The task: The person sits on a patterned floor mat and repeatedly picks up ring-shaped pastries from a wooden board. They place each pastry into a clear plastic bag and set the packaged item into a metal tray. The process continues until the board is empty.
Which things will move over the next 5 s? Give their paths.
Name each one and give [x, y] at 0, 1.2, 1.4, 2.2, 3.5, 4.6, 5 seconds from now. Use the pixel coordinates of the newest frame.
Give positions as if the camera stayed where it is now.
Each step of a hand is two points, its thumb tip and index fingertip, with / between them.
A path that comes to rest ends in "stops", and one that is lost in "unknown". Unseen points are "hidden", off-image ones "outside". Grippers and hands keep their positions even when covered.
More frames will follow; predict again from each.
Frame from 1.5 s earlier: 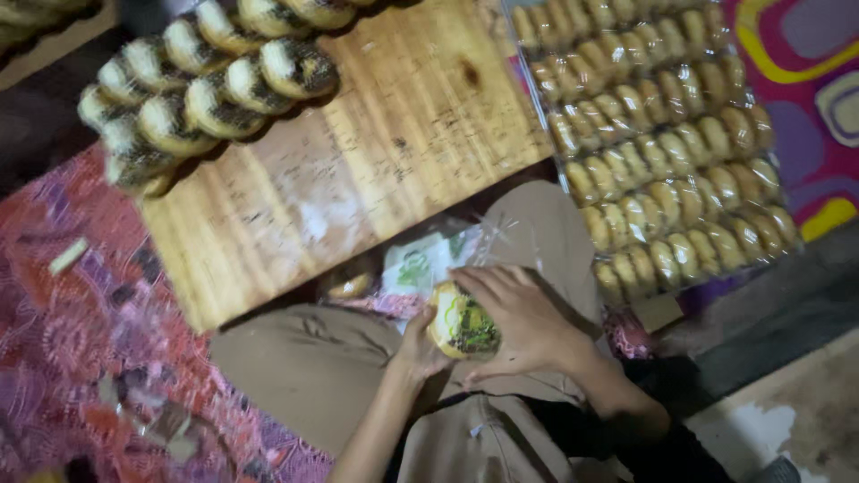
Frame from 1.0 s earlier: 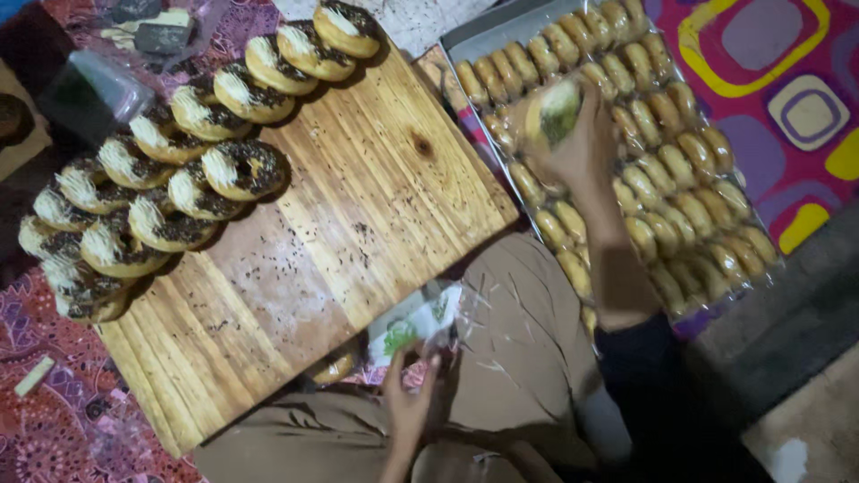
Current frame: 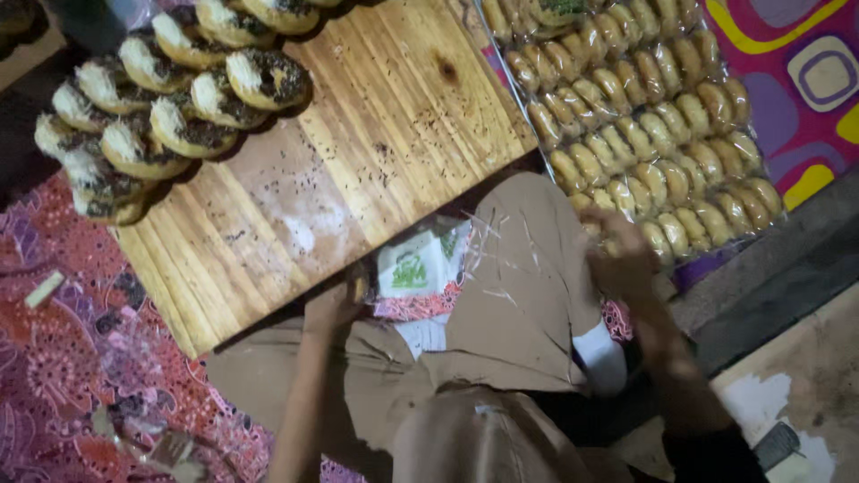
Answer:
bagged sprinkle donut: [357, 287] [593, 153] [620, 45] [588, 53] stops
stack of clear bags with green logo: [411, 267] [411, 267] [411, 267] [411, 267] [417, 256] [385, 305] [379, 277]
left hand: [364, 275]/[354, 252] [521, 316]/[503, 273] [485, 260]/[434, 235] [441, 352]/[441, 350] [407, 276]/[383, 272] [344, 364]/[328, 356] outside
right hand: [586, 237]/[590, 208] [571, 182]/[628, 118] [581, 72]/[670, 13] [600, 210]/[614, 178] [424, 239]/[449, 230] [390, 294]/[389, 276] [381, 304]/[375, 283]

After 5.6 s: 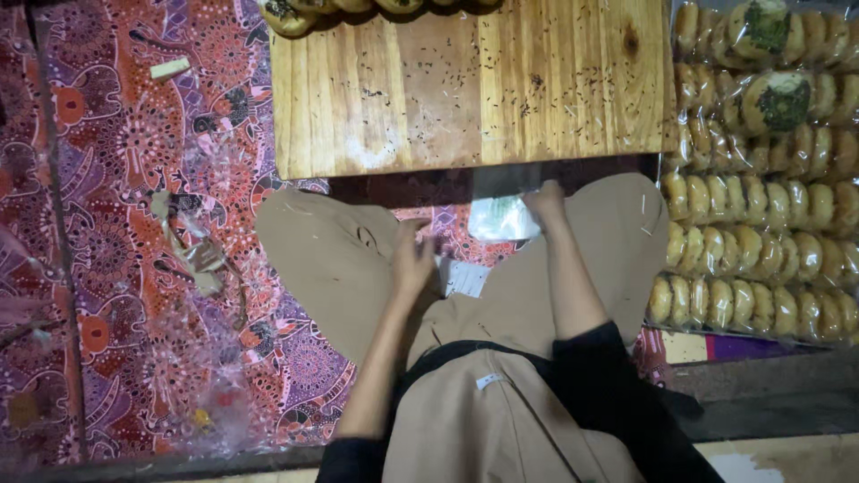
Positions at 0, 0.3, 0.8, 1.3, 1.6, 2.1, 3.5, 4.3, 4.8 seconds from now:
stack of clear bags with green logo: [503, 215] [501, 212] [501, 200] [491, 190] stops
chocolate and cheese donut: outside outside outside outside outside [489, 50] [440, 220] [400, 230] [371, 221]
clear bag with green logo: hidden hidden hidden [527, 150] [352, 153] [301, 191] [431, 231] [401, 237] [371, 226]
left hand: [430, 235]/[424, 218] [481, 217]/[468, 193] [475, 192]/[469, 181] [554, 234]/[554, 182] [310, 127]/[322, 123] [251, 186]/[273, 171] [389, 212]/[383, 185] [398, 277]/[388, 257] [316, 198]/[320, 195]
right hand: [517, 192]/[530, 190] [521, 183]/[524, 172] [496, 169]/[497, 142] [535, 197]/[550, 158] [438, 68]/[424, 66] [491, 87]/outside [439, 237]/[425, 218] [473, 260]/[474, 239] [399, 192]/[408, 205]

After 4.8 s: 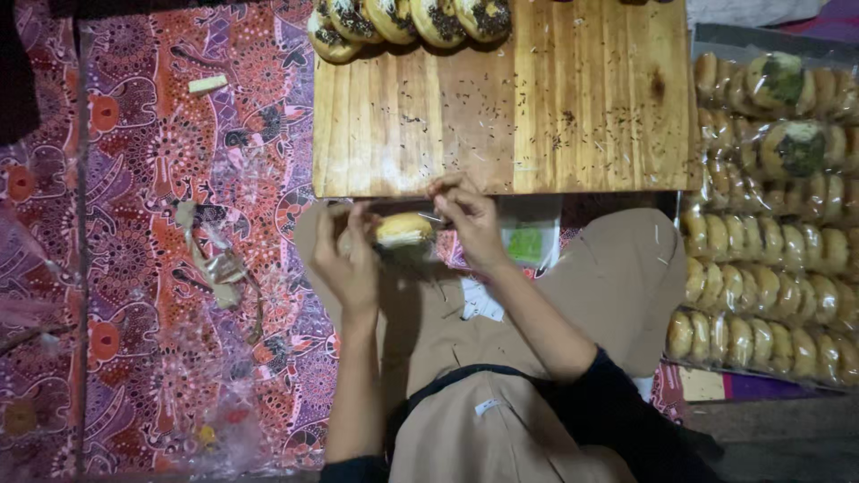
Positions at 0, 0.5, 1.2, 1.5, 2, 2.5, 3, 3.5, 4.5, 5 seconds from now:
chocolate and cheese donut: [404, 236] [444, 214] [457, 210] stops
chocolate and cheese donut: [483, 16] [483, 16] [483, 16] [483, 16] [508, 87] [480, 161] [439, 213] [484, 229] [418, 295] [387, 269]
clear bag with green logo: [404, 241] [444, 217] [456, 212] stops
clear bag with green logo: hidden hidden [515, 211] [358, 195] [338, 237] [372, 167] [439, 213] [476, 231] [420, 299] [388, 273]
left hand: [359, 213]/[361, 209] [422, 212]/[419, 214] [532, 244]/[521, 208] [316, 172]/[327, 169] [297, 226]/[315, 209] [329, 171]/[360, 150] [413, 206]/[418, 148] [456, 244]/[433, 213] [366, 244]/[374, 241] [365, 280]/[364, 287]
right hand: [433, 209]/[439, 222] [519, 213]/[524, 181] [516, 252]/[520, 213] [452, 31]/[493, 7] [510, 128]/[544, 43] [466, 199]/[509, 139] [441, 253]/[464, 186] [496, 262]/[487, 248] [507, 278]/[494, 237] [415, 284]/[433, 287]

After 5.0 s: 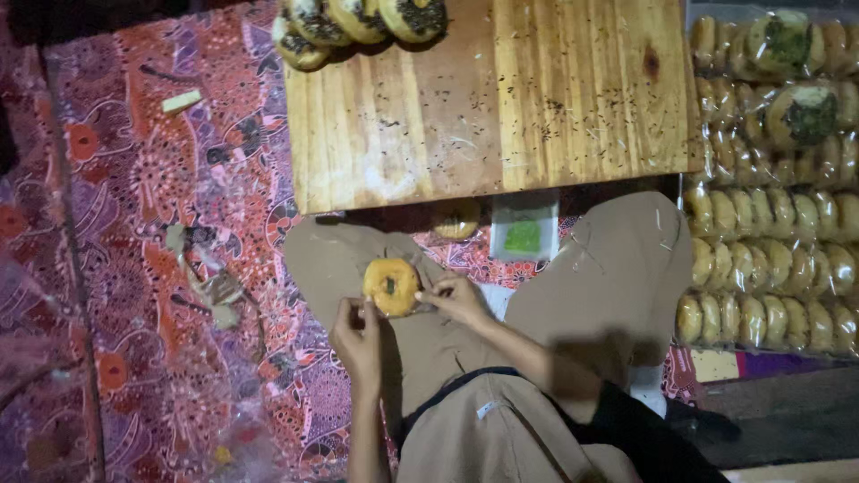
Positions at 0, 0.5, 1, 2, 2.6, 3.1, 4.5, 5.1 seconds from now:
chocolate and cheese donut: [391, 286] [462, 212] [456, 216] stops
chocolate and cheese donut: [412, 13] [412, 13] [412, 13] [417, 3] [475, 91] [435, 245] [434, 256] [477, 249]
clear bag with green logo: [392, 288] [462, 215] [456, 219] stops
clear bag with green logo: hidden hidden [525, 216] [305, 219] [315, 238] [337, 223] [420, 257] [462, 258]
left hand: [369, 301]/[368, 308] [455, 227]/[435, 209] [568, 264]/[585, 258] [260, 215]/[267, 208] [270, 247]/[287, 219] [292, 227]/[312, 196] [425, 294]/[427, 172] [412, 268]/[401, 221]
right hand: [420, 297]/[438, 298] [518, 190]/[520, 168] [528, 214]/[529, 194] [400, 43]/[469, 3] [484, 152]/[527, 68] [454, 283]/[453, 210] [455, 291]/[472, 225] [491, 296]/[473, 283]

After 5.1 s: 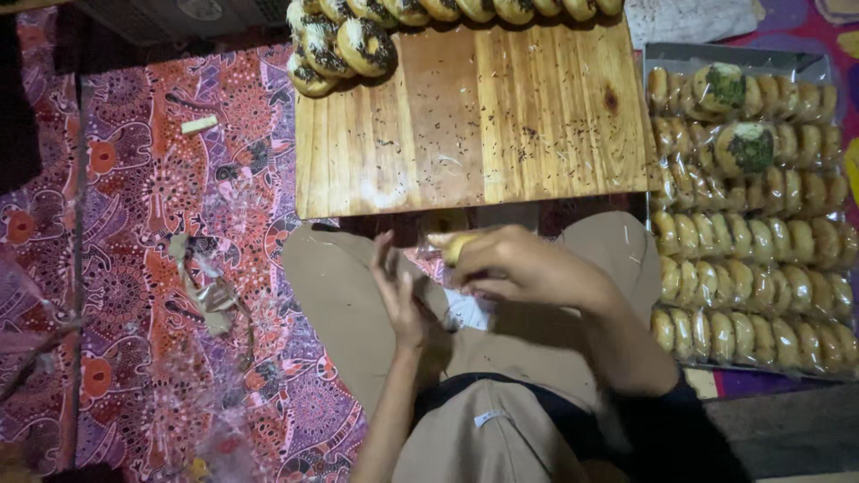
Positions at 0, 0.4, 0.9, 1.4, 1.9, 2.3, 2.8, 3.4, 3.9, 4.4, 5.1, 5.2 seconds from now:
chocolate and cheese donut: [463, 251] [491, 269] [432, 298] [417, 351] [406, 339] [356, 307] [433, 247] [443, 233] stops
chocolate and cheese donut: [365, 47] [365, 47] [365, 47] [365, 47] [365, 47] [365, 47] [365, 47] [365, 47] [365, 47] [414, 87] [420, 202] [410, 221]
clear bag with green logo: [450, 258] [485, 275] [432, 303] [420, 351] [407, 335] [358, 310] [433, 249] [442, 235] stops
clear bag with green logo: hidden hidden hidden hidden hidden hidden hidden [502, 237] [326, 218] [296, 249] [345, 207] [354, 218]
left hand: [404, 268]/[395, 229] [477, 314]/[466, 293] [420, 325]/[417, 312] [352, 305]/[365, 306] [339, 280]/[347, 284] [329, 324]/[327, 331] [410, 244]/[400, 250] [512, 247]/[509, 239] [282, 209]/[292, 203] [246, 253]/[267, 235] [293, 228]/[323, 195] [314, 231]/[335, 195]
right hand: [476, 296]/[460, 284] [525, 284]/[500, 239] [503, 236]/[512, 206] [452, 315]/[451, 309] [420, 256]/[422, 273] [389, 302]/[391, 306] [497, 252]/[501, 248] [518, 276]/[510, 265] [372, 166]/[368, 168] [423, 134]/[416, 52] [436, 244]/[459, 176] [428, 263]/[447, 205]

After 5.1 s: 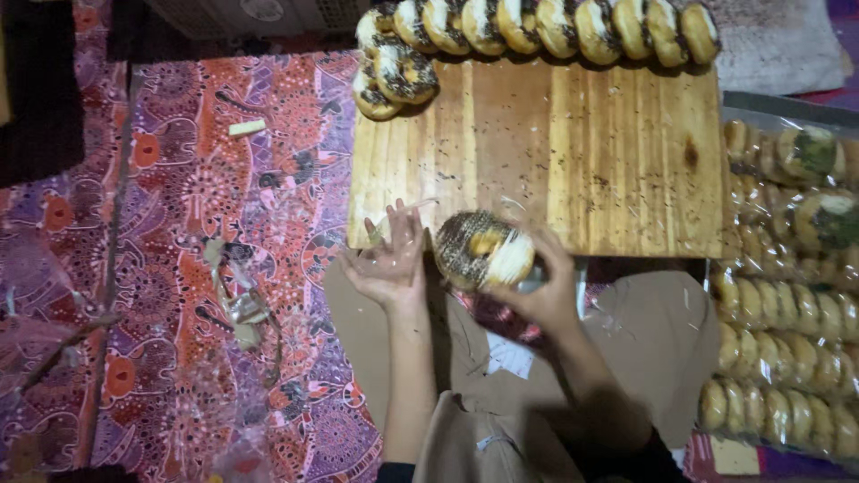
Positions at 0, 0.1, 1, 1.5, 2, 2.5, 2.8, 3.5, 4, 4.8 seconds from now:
chocolate and cheese donut: [482, 266] [482, 266] [482, 266] [482, 266] [482, 266] [482, 266] [482, 266] [510, 323] [599, 355] [807, 280]
chocolate and cheese donut: [483, 252] [473, 274] [530, 370] [500, 344] [434, 363] [374, 324] [511, 345] [632, 349] [635, 367] [831, 278]
clear bag with green logo: [482, 269] [482, 269] [482, 269] [482, 269] [482, 269] [482, 269] [482, 269] [513, 325] [599, 357] [807, 281]
clear bag with green logo: [389, 235] [399, 250] [521, 360] [495, 340] [434, 362] [377, 326] [504, 344] [623, 350] [624, 366] [821, 278]
left hand: [336, 254]/[367, 220] [359, 261]/[381, 223] [495, 324]/[493, 314] [481, 376]/[487, 367] [382, 298]/[383, 306] [349, 345]/[345, 353] [456, 314]/[446, 299] [493, 297]/[518, 298] [583, 321]/[603, 329] [501, 321]/[481, 272]
right hand: [486, 289]/[519, 222] [478, 311]/[505, 253] [537, 325]/[527, 288] [550, 322]/[548, 314] [450, 293]/[449, 300] [427, 323]/[429, 310] [513, 357]/[517, 323] [640, 355]/[656, 328] [654, 359]/[660, 343] [850, 279]/outside

